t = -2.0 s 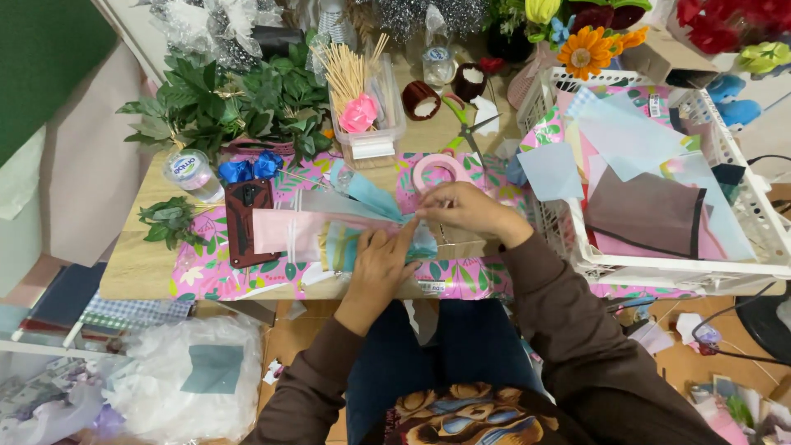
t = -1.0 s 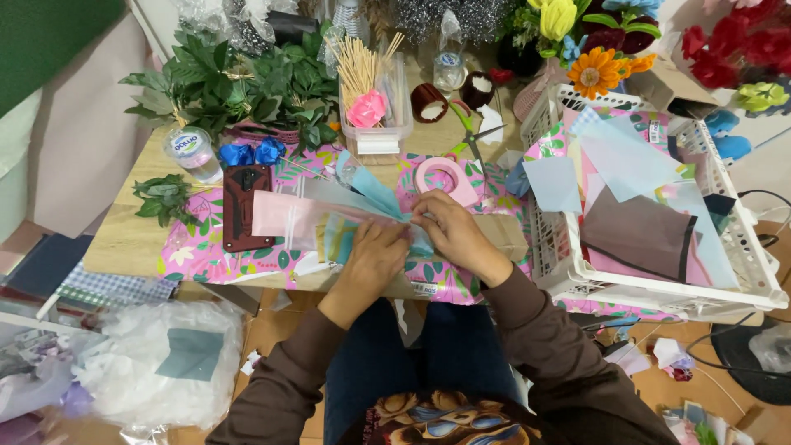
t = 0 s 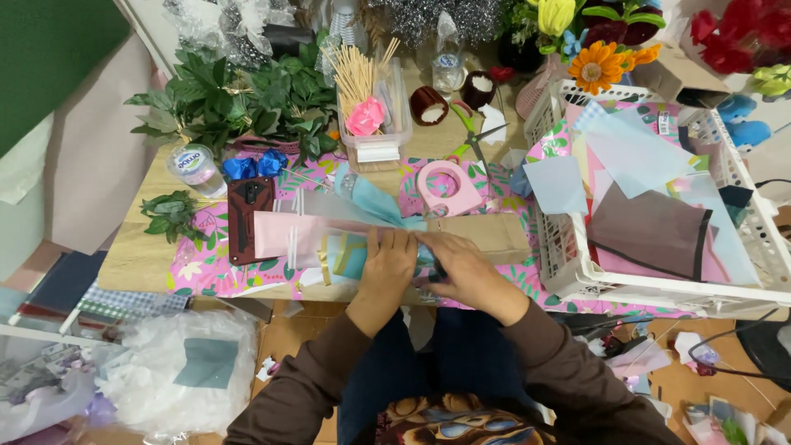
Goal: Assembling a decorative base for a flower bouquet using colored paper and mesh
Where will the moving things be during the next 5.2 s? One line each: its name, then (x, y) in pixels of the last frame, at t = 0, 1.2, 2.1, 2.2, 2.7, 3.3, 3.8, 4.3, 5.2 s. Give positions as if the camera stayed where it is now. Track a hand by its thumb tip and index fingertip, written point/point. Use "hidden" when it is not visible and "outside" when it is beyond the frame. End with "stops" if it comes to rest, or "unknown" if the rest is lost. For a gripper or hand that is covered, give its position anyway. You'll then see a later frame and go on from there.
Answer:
dark brown black-edged wrapping sheet: (650, 232) (650, 232) (650, 232) (650, 232) (662, 198) (449, 249) (423, 264) (403, 282) (391, 238)
left hand: (409, 242)/(408, 243) (340, 217)/(329, 192) (381, 285)/(353, 263) (387, 294)/(373, 267) (460, 307)/(466, 302) (479, 271)/(452, 248) (451, 273)/(448, 260) (449, 273)/(437, 262) (437, 231)/(455, 225)
right hand: (423, 288)/(413, 235) (429, 246)/(415, 221) (647, 178)/(650, 158) (657, 199)/(678, 171) (690, 205)/(676, 196) (500, 305)/(504, 241) (472, 270)/(464, 249) (453, 269)/(441, 260) (417, 216)/(409, 209)

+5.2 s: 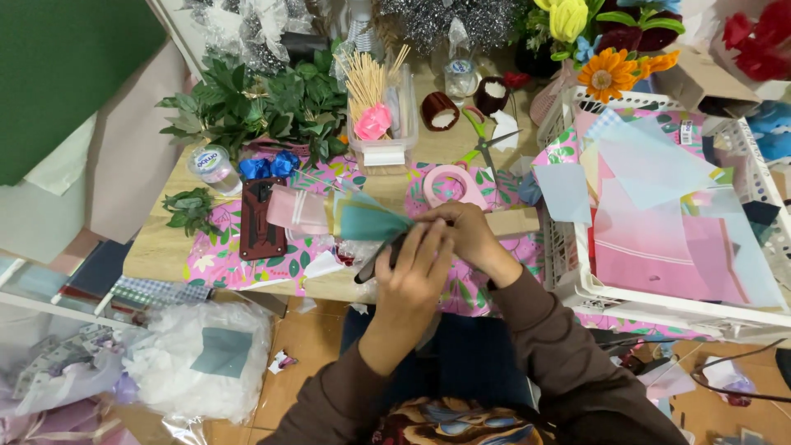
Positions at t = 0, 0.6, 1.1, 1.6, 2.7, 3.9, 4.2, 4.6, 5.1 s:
dark brown black-edged wrapping sheet: (393, 250) (373, 217) (371, 217) (372, 219) (373, 219) (376, 221) (374, 220) stops
pink tape dispenser: (452, 188) (452, 188) (439, 191) (431, 174) (424, 176) stops
left hand: (435, 247)/(454, 241) (417, 229)/(413, 237) (425, 229)/(418, 236) (426, 234)/(423, 232) (434, 240)/(423, 243) (425, 241)/(427, 239) (429, 238)/(425, 236) (426, 236)/(420, 234) (425, 237)/(420, 230)
right hand: (423, 228)/(416, 220) (422, 220)/(421, 216) (442, 186)/(426, 183) (426, 151)/(415, 142) (440, 192)/(440, 205) (441, 235)/(440, 242) (441, 243)/(439, 249) (439, 251)/(438, 254) (431, 247)/(433, 255)

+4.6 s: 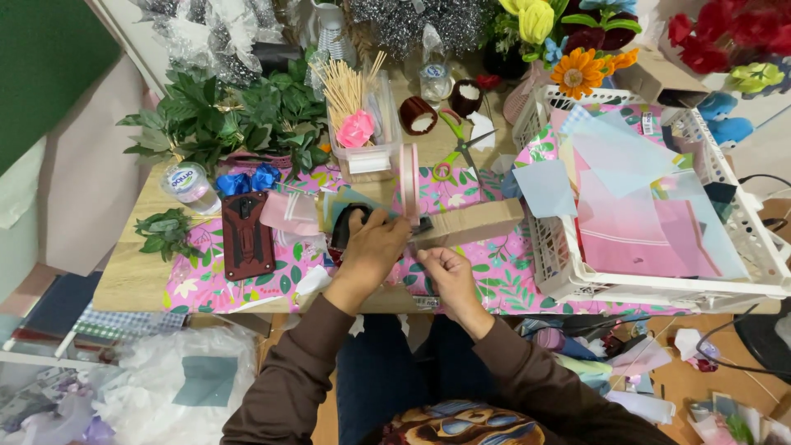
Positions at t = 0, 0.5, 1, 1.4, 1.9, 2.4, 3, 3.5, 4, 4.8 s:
paper-wrapped flower bouquet with cardboard handle: (366, 220) (364, 217) (365, 220) (364, 220) (363, 223) (365, 236) (364, 243) stops
dark brown black-edged wrapping sheet: (355, 225) (353, 222) (355, 229) (359, 238) (355, 243) (367, 266) (364, 271) stops
pink tape dispenser: (409, 180) (409, 180) (409, 180) (410, 185) (409, 186) (401, 187) (398, 190) (432, 186) (439, 184) (439, 184)
left hand: (409, 237)/(402, 236) (408, 239)/(402, 232) (417, 251)/(404, 239) (418, 248)/(406, 245) (409, 244)/(402, 249) (408, 262)/(410, 267) (409, 267)/(414, 248) (409, 274)/(414, 255) (414, 272)/(413, 253) (406, 267)/(413, 250)
right hand: (423, 251)/(421, 254) (414, 248)/(416, 256) (425, 201)/(429, 141) (402, 175)/(399, 148) (408, 170)/(398, 146) (400, 167)/(387, 150) (396, 187)/(393, 194) (442, 175)/(451, 171) (420, 230)/(437, 243) (418, 237)/(421, 239)

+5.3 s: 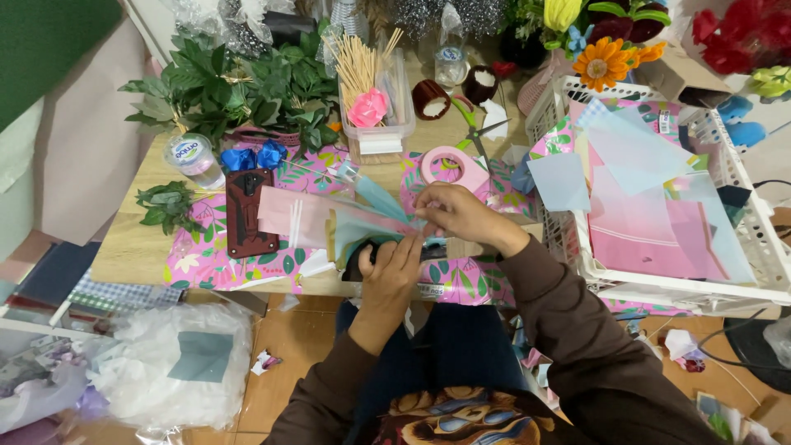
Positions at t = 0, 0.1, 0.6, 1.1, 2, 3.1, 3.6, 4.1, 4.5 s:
paper-wrapped flower bouquet with cardboard handle: (371, 226) (369, 228) (370, 225) (377, 206) (389, 202) (386, 209) stops
dark brown black-edged wrapping sheet: (368, 255) (368, 257) (368, 255) (370, 219) (369, 191) (379, 211) (382, 219) (379, 230) (380, 231)
left hand: (420, 256)/(419, 236) (420, 258)/(419, 238) (418, 252)/(424, 242) (420, 240)/(411, 216) (419, 232)/(409, 200) (364, 245)/(348, 239) (355, 228)/(348, 226) (347, 217)/(327, 197) (349, 214)/(332, 209)
right hand: (414, 217)/(416, 217) (415, 214)/(417, 215) (414, 228)/(418, 210) (415, 197)/(422, 211) (415, 270)/(417, 229) (424, 226)/(413, 203) (424, 227)/(413, 207) stops

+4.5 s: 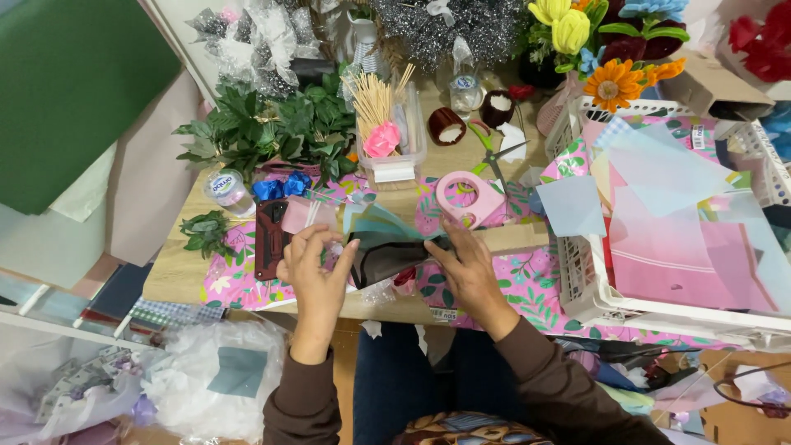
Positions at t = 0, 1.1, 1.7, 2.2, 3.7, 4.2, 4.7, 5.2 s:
paper-wrapped flower bouquet with cardboard handle: (391, 240) (394, 231) (394, 228) (394, 218) (384, 213) (398, 242) (388, 236) (388, 236)
dark brown black-edged wrapping sheet: (388, 260) (386, 239) (386, 201) (416, 151) hidden hidden hidden hidden
left hand: (358, 244)/(342, 239) (327, 258)/(318, 243) (340, 283)/(343, 273) (326, 312)/(329, 304) (452, 274)/(366, 253) (462, 301)/(400, 260) (474, 321)/(421, 264) (507, 346)/(516, 317)
right hand: (437, 258)/(424, 244) (433, 252)/(426, 228) (427, 236)/(418, 208) (450, 219)/(439, 196) (449, 289)/(438, 222) (448, 264)/(433, 227) (670, 182)/(674, 159) (641, 196)/(694, 157)

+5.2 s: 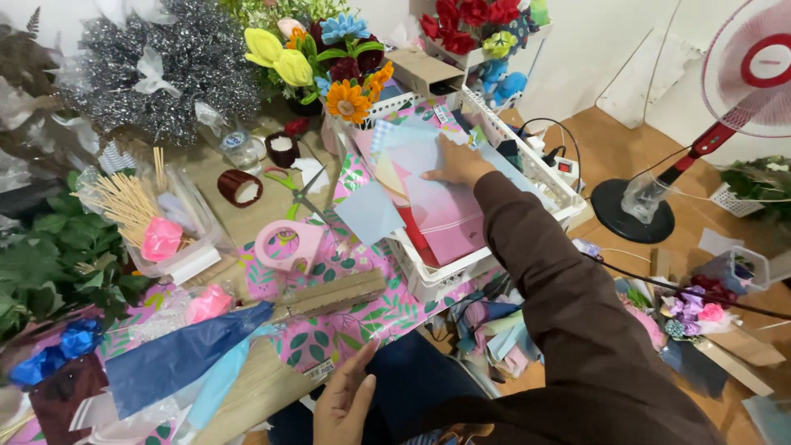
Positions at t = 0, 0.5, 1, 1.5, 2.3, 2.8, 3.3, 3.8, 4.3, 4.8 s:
paper-wrapped flower bouquet with cardboard handle: (220, 337) (220, 337) (220, 337) (220, 337) (220, 337) (220, 337) (228, 338) (247, 350) (253, 355) (255, 352)
pink tape dispenser: (289, 245) (289, 245) (289, 245) (289, 245) (289, 245) (289, 245) (289, 245) (289, 245) (279, 240) (242, 267)
translucent light blue wrapping sheet: (433, 151) (398, 133) (277, 330) (255, 373) (245, 356) (188, 334) (172, 327) (184, 348) (204, 343) (200, 345)
left hand: (373, 378)/(369, 345) (369, 352)/(358, 320) (300, 338)/(298, 323) (301, 331)/(298, 346) (266, 357)/(248, 352) (147, 360)/(126, 370) (251, 328)/(246, 317) (259, 326)/(261, 325) (262, 330)/(265, 326) (266, 327)/(269, 322)
right hand: (422, 179)/(441, 133) (411, 173)/(402, 149) (318, 313)/(308, 298) (306, 335)/(301, 331) (296, 334)/(280, 329) (244, 311)/(234, 307) (254, 316)/(245, 314) (271, 335)/(251, 318) (266, 271)/(279, 254) (241, 262)/(249, 266)

